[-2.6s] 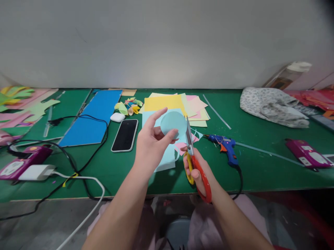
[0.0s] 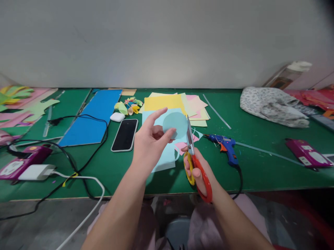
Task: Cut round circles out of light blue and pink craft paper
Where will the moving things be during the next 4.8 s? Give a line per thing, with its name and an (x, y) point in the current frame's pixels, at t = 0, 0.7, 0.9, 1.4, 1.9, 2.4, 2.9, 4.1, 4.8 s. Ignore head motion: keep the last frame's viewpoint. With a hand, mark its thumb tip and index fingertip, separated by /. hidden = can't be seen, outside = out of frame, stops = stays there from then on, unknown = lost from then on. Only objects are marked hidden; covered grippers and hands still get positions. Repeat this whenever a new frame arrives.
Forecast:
scissors with red and yellow handles: (193, 156) (192, 156) (192, 156) (191, 157) (191, 157) (191, 157) (192, 156) (202, 129) (198, 138)
left hand: (174, 130)/(166, 110) (171, 128)/(162, 108) (170, 127)/(161, 107) (178, 130)/(164, 108) (178, 133)/(167, 109) (176, 131)/(164, 107) (173, 129)/(163, 108) (169, 138)/(180, 138) (176, 128)/(166, 111)
right hand: (197, 171)/(182, 151) (194, 171)/(182, 152) (195, 172)/(182, 153) (196, 175)/(180, 151) (196, 174)/(181, 151) (194, 173)/(181, 152) (195, 169)/(181, 149) (189, 132)/(188, 121) (200, 145)/(186, 129)

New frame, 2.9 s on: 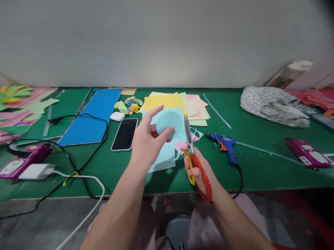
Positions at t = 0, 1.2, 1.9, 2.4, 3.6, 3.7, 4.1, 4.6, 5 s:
light blue paper circle: (170, 125) (177, 129) (174, 126) (166, 121) (170, 123) (170, 123) (169, 122) (166, 121) (164, 120)
scissors with red and yellow handles: (192, 156) (203, 129) (198, 137) (185, 149) stops
left hand: (174, 128)/(164, 107) (169, 137)/(180, 138) (176, 127)/(166, 111) (170, 124)/(167, 117) (174, 125)/(172, 119) (174, 125)/(171, 119) (173, 125)/(169, 118) (170, 124)/(165, 115) (167, 122)/(162, 113)
right hand: (195, 169)/(182, 149) (189, 131)/(188, 120) (200, 144)/(187, 129) (170, 170)/(175, 136) (185, 168)/(176, 138) (186, 167)/(176, 138) (186, 167)/(175, 138) (187, 167)/(174, 142) (187, 168)/(173, 144)

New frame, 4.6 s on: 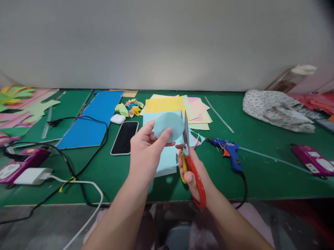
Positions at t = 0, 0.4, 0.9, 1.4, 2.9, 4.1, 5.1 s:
light blue paper circle: (169, 127) (166, 126) (164, 125) (162, 124) (156, 124) (182, 143) (192, 140)
scissors with red and yellow handles: (188, 157) (188, 157) (187, 157) (186, 158) (184, 160) (204, 146) (221, 143)
left hand: (172, 130)/(167, 121) (169, 129)/(164, 119) (165, 127)/(159, 116) (163, 126)/(156, 114) (157, 124)/(149, 111) (181, 139)/(181, 140) (196, 145)/(194, 141)
right hand: (191, 178)/(176, 147) (191, 179)/(175, 149) (185, 175)/(174, 152) (187, 180)/(174, 153) (183, 181)/(173, 157) (199, 143)/(192, 138) (206, 143)/(211, 131)

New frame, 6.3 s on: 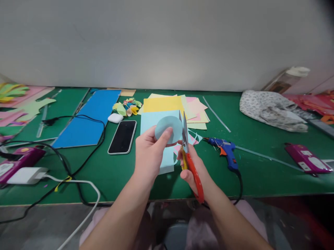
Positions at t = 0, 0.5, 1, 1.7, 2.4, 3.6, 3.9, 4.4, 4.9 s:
left hand: (173, 129)/(172, 128) (174, 130)/(173, 128) (174, 130)/(172, 128) (174, 130)/(172, 129) (173, 130)/(171, 129) (173, 129)/(171, 128) (173, 130)/(171, 128) (172, 129)/(170, 127) (169, 127)/(166, 122)

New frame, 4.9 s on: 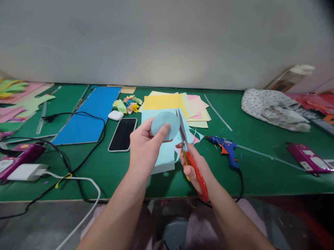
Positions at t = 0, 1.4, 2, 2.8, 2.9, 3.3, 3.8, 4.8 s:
left hand: (170, 125)/(167, 120) (172, 125)/(170, 125) (174, 127)/(172, 125) (173, 126)/(170, 124) (174, 126)/(171, 124) (174, 127)/(171, 124) (173, 127)/(171, 125) (169, 125)/(166, 119)

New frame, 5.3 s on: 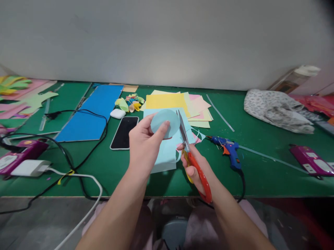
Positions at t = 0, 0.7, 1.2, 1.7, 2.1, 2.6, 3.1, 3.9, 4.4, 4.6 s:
light blue paper circle: (165, 124) (163, 123) (161, 123) (161, 122) (159, 122) (159, 122) (157, 121) (156, 121) (160, 121) (165, 118)
scissors with red and yellow handles: (189, 153) (188, 154) (188, 154) (187, 154) (187, 154) (187, 155) (187, 155) (187, 155) (197, 147) (195, 147)
left hand: (169, 122)/(165, 115) (167, 121)/(162, 113) (166, 120)/(161, 112) (164, 120)/(159, 111) (163, 119)/(158, 110) (161, 119)/(156, 109) (159, 118)/(154, 108) (158, 118)/(153, 108) (163, 119)/(161, 121) (167, 123)/(167, 119)
right hand: (191, 170)/(177, 150) (191, 173)/(178, 152) (190, 172)/(178, 153) (189, 173)/(178, 154) (187, 171)/(177, 154) (188, 173)/(177, 155) (187, 174)/(177, 156) (187, 173)/(178, 157) (193, 159)/(187, 138) (185, 153)/(187, 139)

